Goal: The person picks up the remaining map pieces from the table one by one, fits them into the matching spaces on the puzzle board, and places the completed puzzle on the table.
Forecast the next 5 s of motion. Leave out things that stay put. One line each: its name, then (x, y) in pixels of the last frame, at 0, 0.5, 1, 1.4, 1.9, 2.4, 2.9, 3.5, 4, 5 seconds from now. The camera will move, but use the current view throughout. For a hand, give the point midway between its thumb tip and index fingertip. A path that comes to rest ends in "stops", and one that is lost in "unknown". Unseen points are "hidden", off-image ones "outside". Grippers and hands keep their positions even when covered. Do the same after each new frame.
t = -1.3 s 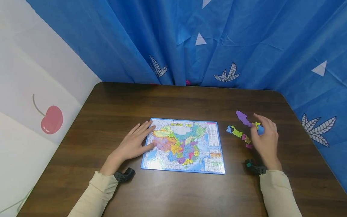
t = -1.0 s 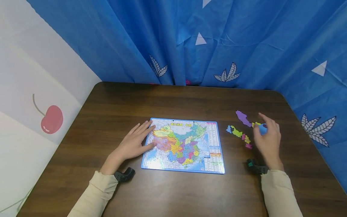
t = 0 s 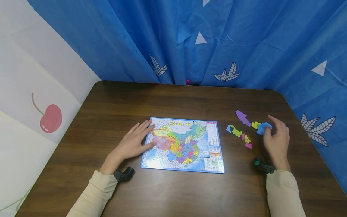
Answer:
large blue map piece: (264, 128) (264, 128) (264, 128) (263, 128) (261, 128) (259, 127) (256, 127) (251, 126) (248, 126) (246, 124)
yellow map piece: (255, 125) (255, 125) (255, 125) (255, 125) (254, 125) (252, 124) hidden hidden hidden (248, 123)
purple map piece: (243, 118) (243, 118) (243, 118) (243, 118) (243, 118) (243, 118) (244, 117) (247, 117) (249, 118) (252, 119)
right hand: (271, 120) (274, 123) (273, 126) (270, 127) (267, 127) (265, 127) (263, 127) (256, 127) (251, 128) (253, 127)

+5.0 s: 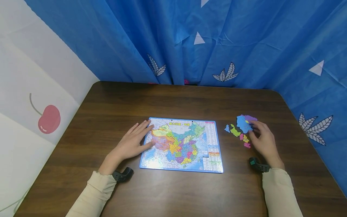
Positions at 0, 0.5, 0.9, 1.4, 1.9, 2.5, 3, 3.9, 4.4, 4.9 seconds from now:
large blue map piece: (244, 124) (244, 123) (244, 123) (243, 122) (240, 120) (234, 119) (229, 118) (218, 118) (211, 118) (205, 119)
right hand: (251, 126) (248, 127) (250, 127) (249, 126) (246, 123) (241, 122) (235, 121) (223, 121) (217, 122) (212, 122)

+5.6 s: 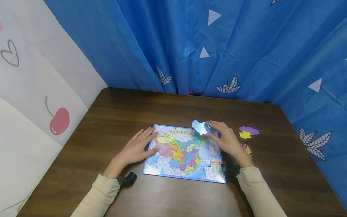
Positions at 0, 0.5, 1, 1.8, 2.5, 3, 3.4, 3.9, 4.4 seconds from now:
large blue map piece: (200, 127) (195, 128) (189, 129) (180, 131) (174, 133) (171, 135) stops
right hand: (206, 130) (200, 131) (194, 131) (185, 132) (178, 134) (175, 136) (174, 137) (171, 137) (171, 136)

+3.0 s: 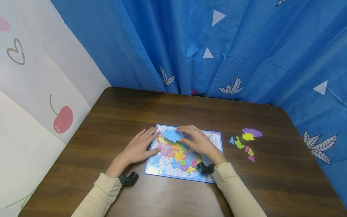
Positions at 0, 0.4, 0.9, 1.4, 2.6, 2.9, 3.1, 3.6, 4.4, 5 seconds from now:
large blue map piece: (173, 135) (172, 136) (172, 136) (172, 136) (169, 135) (169, 135) (169, 136) (168, 136) stops
right hand: (177, 137) (176, 137) (174, 138) (173, 136) (171, 137) (170, 137) (170, 137) stops

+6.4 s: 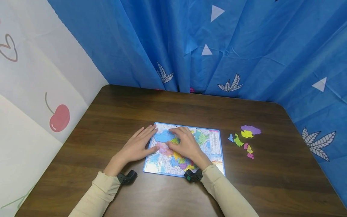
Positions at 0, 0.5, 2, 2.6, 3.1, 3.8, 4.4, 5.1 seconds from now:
right hand: (167, 138) (168, 138) (171, 138) (178, 138) (185, 137) (195, 130) (206, 126) (220, 122)

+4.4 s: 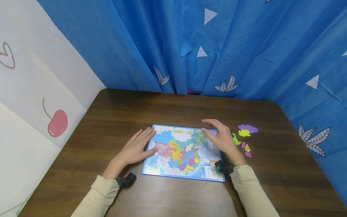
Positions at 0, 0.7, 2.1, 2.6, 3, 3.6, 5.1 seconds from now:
right hand: (203, 127) (217, 122) (238, 121) (241, 126) (243, 129) (244, 132) (242, 132)

